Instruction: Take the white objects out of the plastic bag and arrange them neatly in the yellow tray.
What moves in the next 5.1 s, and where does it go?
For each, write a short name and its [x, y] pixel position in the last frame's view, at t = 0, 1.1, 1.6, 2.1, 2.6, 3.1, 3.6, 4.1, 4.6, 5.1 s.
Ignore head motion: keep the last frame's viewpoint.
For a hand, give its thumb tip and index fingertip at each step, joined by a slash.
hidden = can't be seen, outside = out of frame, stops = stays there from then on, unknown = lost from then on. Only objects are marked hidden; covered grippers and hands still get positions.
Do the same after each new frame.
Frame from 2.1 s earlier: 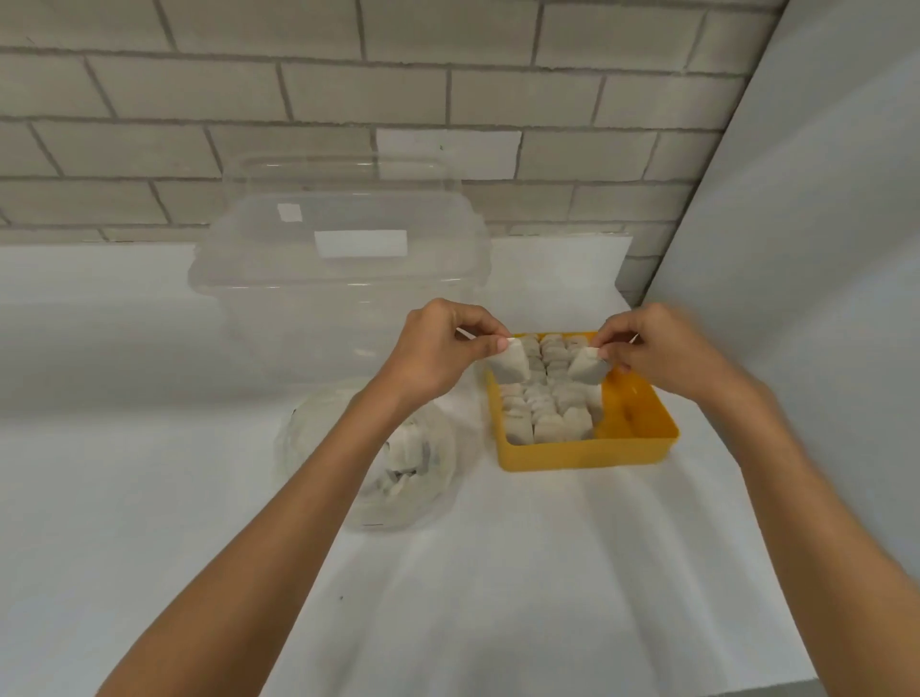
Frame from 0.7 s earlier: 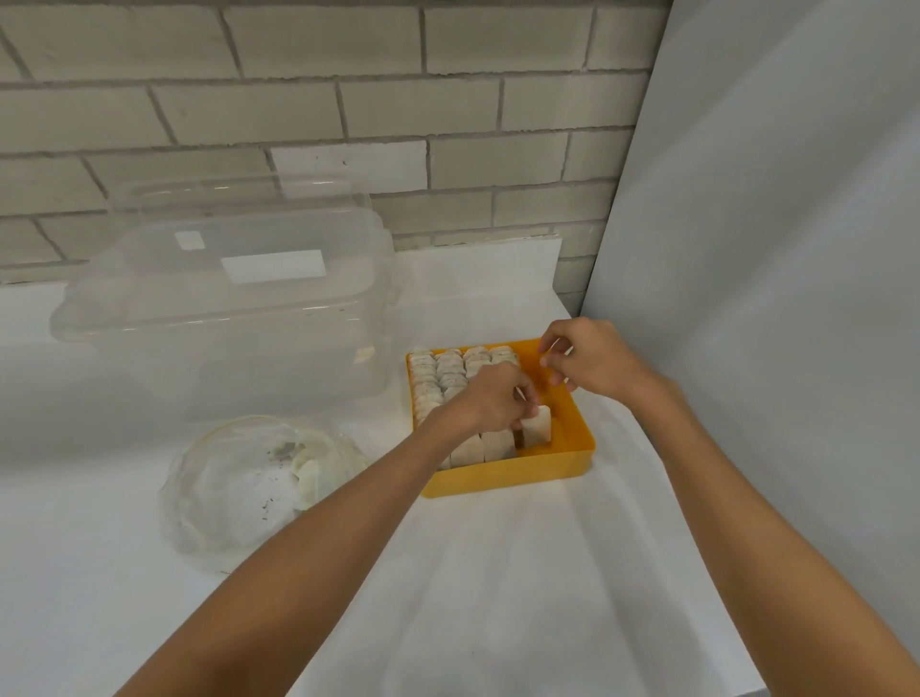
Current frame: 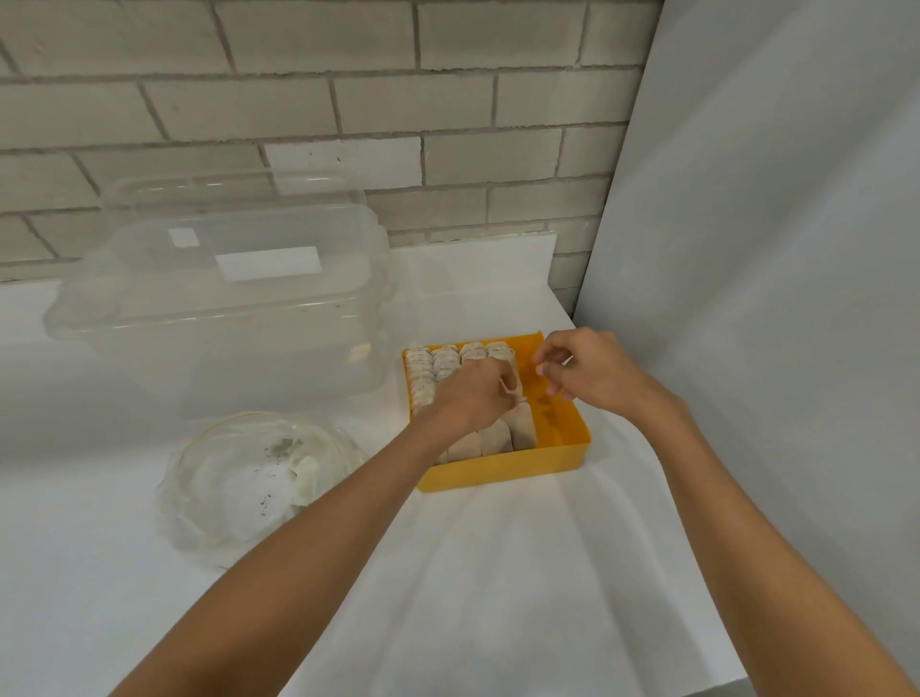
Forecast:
clear plastic bag: [259, 489] [282, 503] [266, 496] stops
white tea bag: hidden hidden [288, 484] [283, 470] [293, 424] [317, 393] [343, 360] [433, 365] [524, 428] [523, 428]
white tea bag: hidden hidden [269, 521] [251, 511] [248, 462] [288, 420] [322, 408] [394, 364] [440, 383] [466, 405]
left hand: [514, 395]/[514, 389] [308, 566]/[289, 481] [263, 510]/[268, 496] [244, 481]/[244, 464] [258, 437]/[259, 432] [297, 385]/[278, 367] [321, 358]/[326, 349] [401, 363]/[401, 357] [440, 359]/[443, 355] [465, 386]/[465, 385]
right hand: [544, 364]/[535, 367] [321, 556]/[314, 481] [296, 506]/[277, 478] [294, 478]/[275, 463] [297, 428]/[296, 434] [275, 438]/[303, 396] [324, 375]/[333, 361] [431, 356]/[427, 365] [530, 422]/[523, 410] [542, 426]/[530, 416]

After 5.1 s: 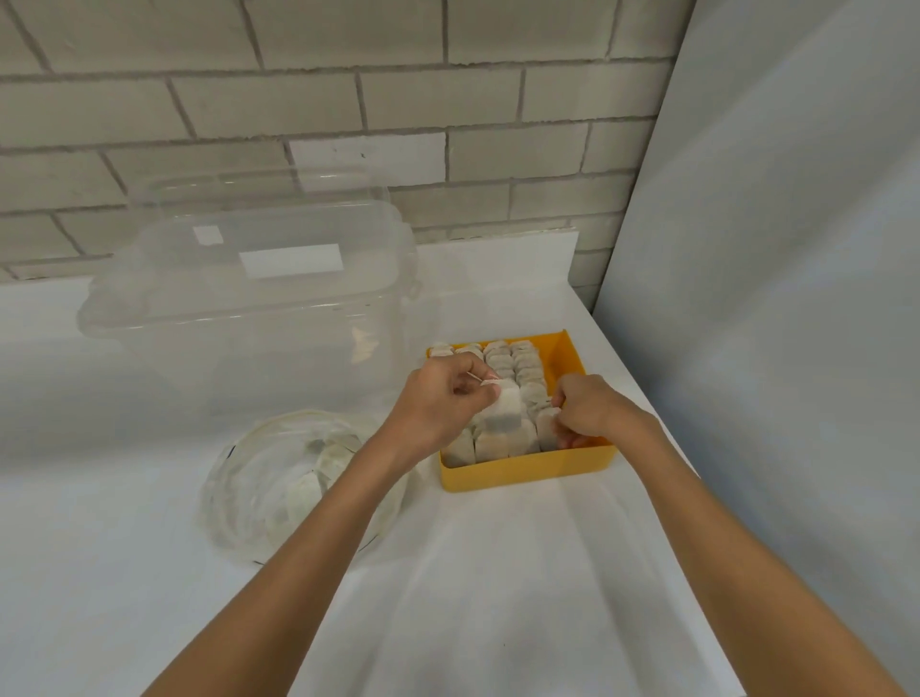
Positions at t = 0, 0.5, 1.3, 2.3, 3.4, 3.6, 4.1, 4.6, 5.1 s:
white tea bag: [499, 405] [559, 428] [552, 428] stops
white tea bag: hidden hidden hidden hidden [229, 479] [221, 474] [204, 470] [266, 424] [416, 373]
white tea bag: hidden hidden hidden hidden hidden hidden [229, 492] [263, 424] [528, 337]
left hand: [497, 386]/[497, 385] [540, 413]/[551, 410] [543, 410]/[533, 395] [298, 538]/[289, 480] [225, 464]/[244, 461] [213, 460]/[232, 450] [205, 444]/[211, 438] [257, 396]/[262, 389] [398, 347]/[420, 340]
right hand: [571, 427]/[557, 416] [584, 385]/[581, 372] [585, 402]/[580, 392] [335, 520]/[321, 465] [246, 482]/[247, 466] [256, 535]/[292, 503] [295, 476]/[277, 478] [331, 399]/[327, 401] [546, 319]/[535, 321]

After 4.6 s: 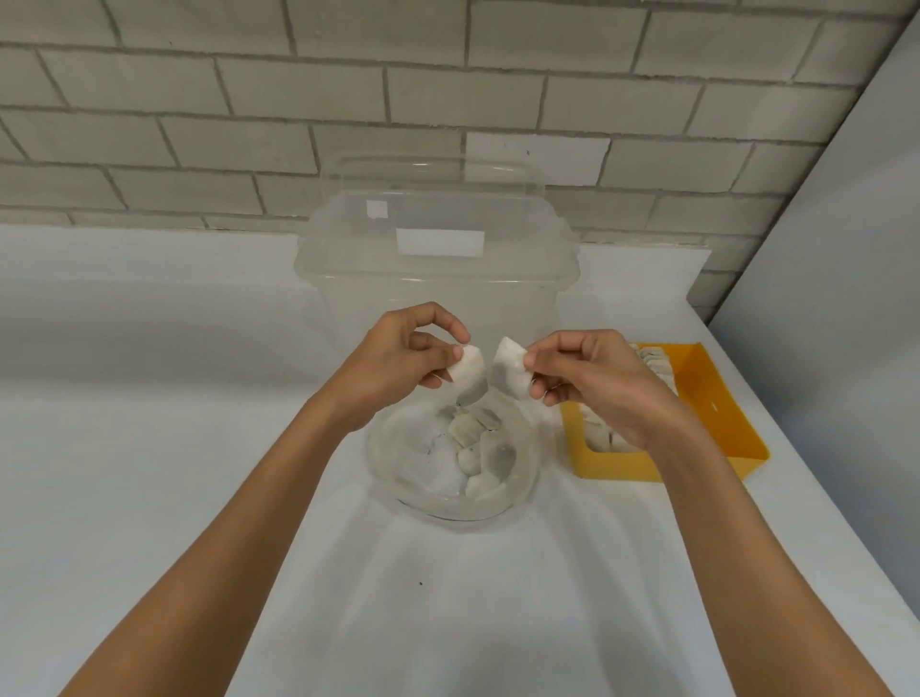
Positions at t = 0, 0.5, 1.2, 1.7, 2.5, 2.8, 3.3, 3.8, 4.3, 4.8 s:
clear plastic bag: [453, 457] [453, 457] [453, 457] [453, 457] [453, 457] [453, 457] [453, 457] [453, 457] [466, 443] [474, 445]
white tea bag: [469, 375] [609, 351] [646, 360] [691, 350] [689, 368] stops
white tea bag: [510, 368] [711, 336] [700, 362] [712, 357] hidden hidden hidden hidden hidden hidden
left hand: [459, 350]/[465, 345] [591, 326]/[613, 323] [634, 341]/[644, 325] [686, 334]/[693, 330] [684, 342]/[686, 342] [690, 340]/[688, 338] [697, 316]/[696, 309] [524, 366]/[531, 366] [453, 415]/[444, 426] [465, 413]/[461, 409]
right hand: [527, 363]/[521, 365] [706, 326]/[692, 326] [688, 345]/[696, 336] [717, 332]/[712, 326] [732, 343]/[714, 339] [732, 346]/[715, 343] [729, 324]/[709, 319] [543, 362]/[526, 365] [506, 432]/[479, 409] [495, 412]/[486, 406]

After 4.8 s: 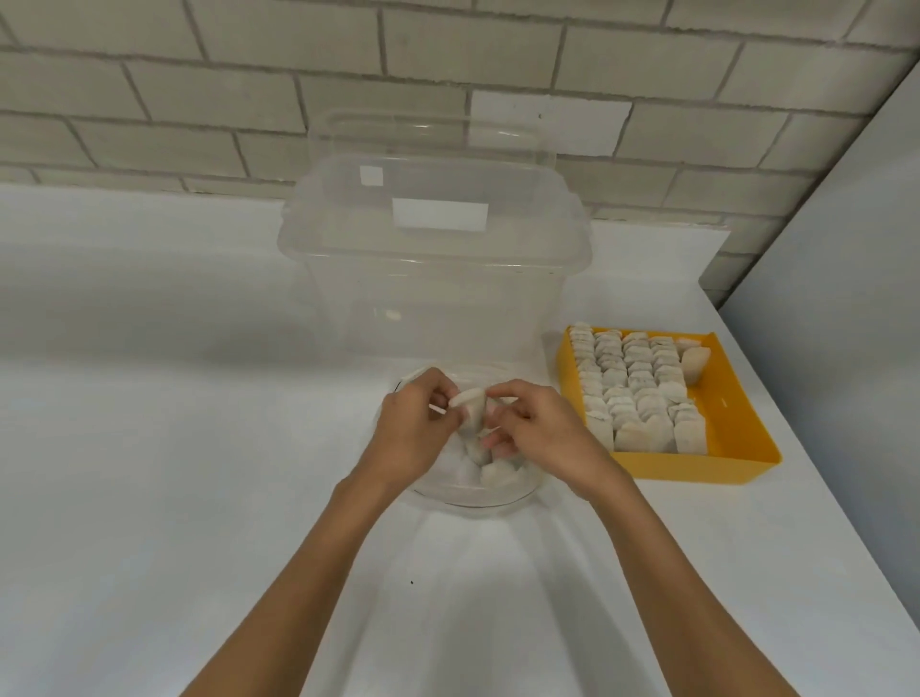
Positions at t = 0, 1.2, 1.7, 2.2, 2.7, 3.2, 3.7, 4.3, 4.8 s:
white tea bag: [469, 407] [513, 385] [515, 340] [547, 327] [645, 331] [707, 371] [694, 369] [712, 367] [734, 364]
white tea bag: hidden [515, 414] [527, 375] [515, 357] [564, 367] [597, 384] [614, 381] [675, 349] [717, 338]
left hand: [461, 407]/[457, 403] [486, 383]/[497, 385] [496, 348]/[517, 347] [514, 357]/[527, 348] [559, 368]/[573, 360] [595, 382]/[607, 375] [614, 390]/[621, 371] [661, 358]/[672, 348] [692, 362]/[696, 351]
right hand: [493, 406]/[484, 399] [532, 377]/[516, 371] [542, 313]/[534, 310] [565, 298]/[558, 295] [659, 327]/[653, 306] [729, 353]/[714, 352] [716, 346]/[695, 337] [675, 335]/[670, 330] [732, 316]/[725, 309]

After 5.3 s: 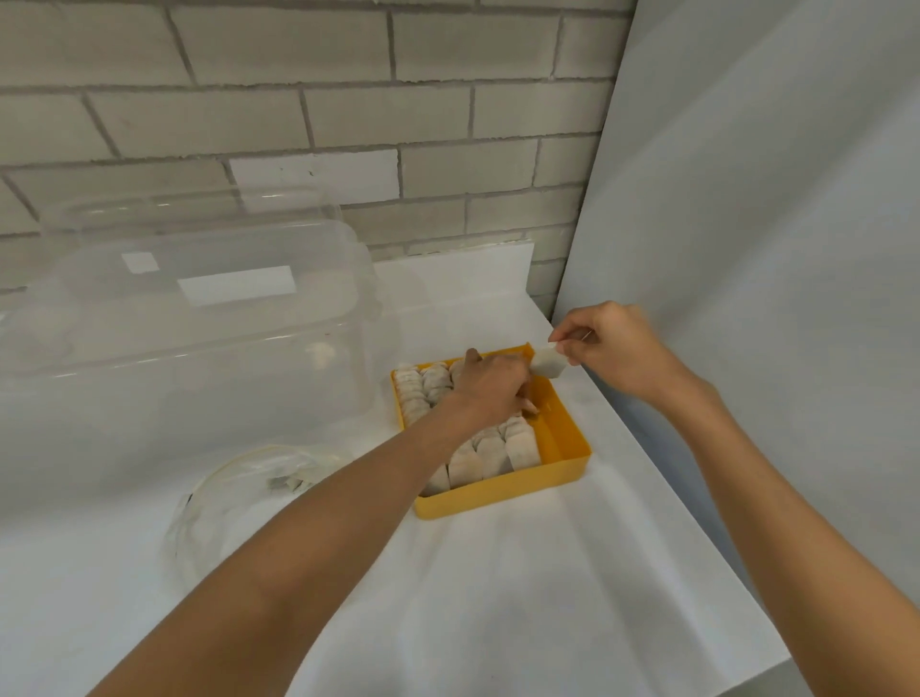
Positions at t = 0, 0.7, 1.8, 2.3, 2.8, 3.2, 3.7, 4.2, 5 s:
clear plastic bag: [266, 525] [266, 525] [266, 525] [277, 544] [289, 541] stops
white tea bag: [548, 361] [528, 391] hidden [508, 395] stops
white tea bag: hidden hidden hidden hidden [322, 499] [283, 503] [276, 502] [258, 492] [313, 435]
white tea bag: hidden hidden hidden hidden hidden [259, 518] [265, 514] [253, 504] [291, 448]
left hand: [531, 401]/[520, 397] [511, 362]/[523, 362] [448, 381]/[462, 380] [285, 514]/[290, 518] [323, 519]/[315, 516] [271, 530]/[265, 508] [257, 509]/[279, 499] [277, 515]/[266, 472] [294, 461]/[307, 437]
right hand: [563, 342]/[554, 341] [538, 356]/[521, 356] [469, 371]/[457, 358] [340, 488]/[314, 489] [353, 497]/[327, 478] [307, 483]/[299, 482] [273, 511]/[287, 502] [285, 482]/[260, 479] [333, 425]/[313, 413]

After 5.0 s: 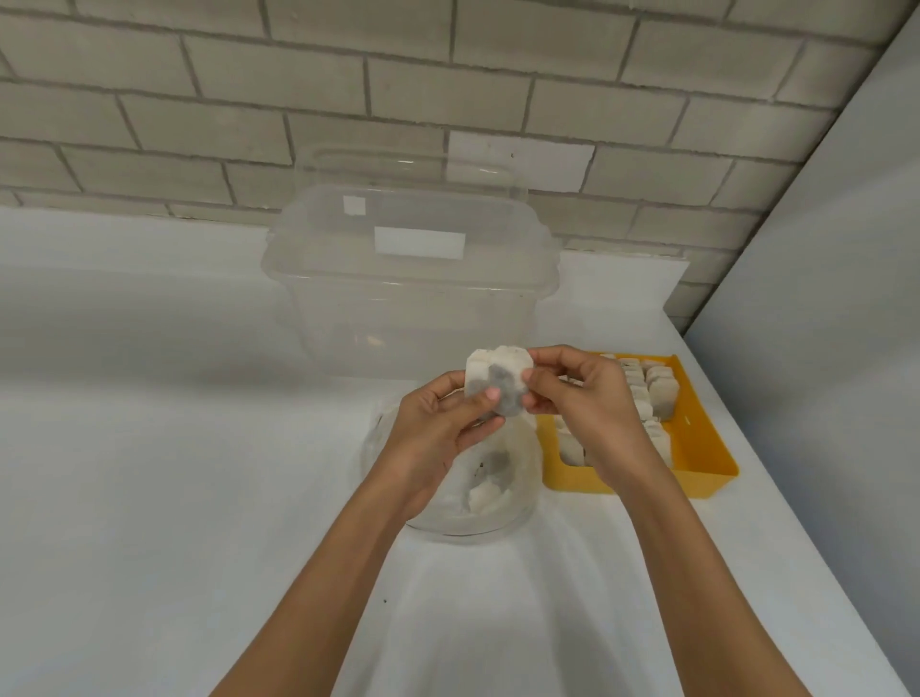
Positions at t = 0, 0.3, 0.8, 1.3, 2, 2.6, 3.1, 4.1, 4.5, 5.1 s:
white tea bag: [512, 377] [572, 371] [676, 396] [674, 406] [710, 413] hidden hidden hidden hidden hidden
white tea bag: [489, 382] [539, 379] [566, 401] [571, 405] [685, 386] [689, 404] [678, 412] stops
left hand: [495, 393]/[499, 378] [551, 388]/[553, 374] [559, 378]/[577, 389] [563, 385]/[567, 363] [702, 365]/[703, 362] [677, 385]/[690, 386] [665, 388]/[673, 383] [444, 429]/[433, 372] [429, 416]/[437, 414] [433, 407]/[427, 378]
right hand: [527, 373]/[517, 358] [576, 350]/[573, 353] [688, 377]/[681, 375] [687, 369]/[679, 354] [690, 385]/[693, 390] [731, 414]/[718, 408] [730, 411]/[718, 408] [481, 432]/[463, 428] [450, 440]/[456, 402] [473, 419]/[454, 424]

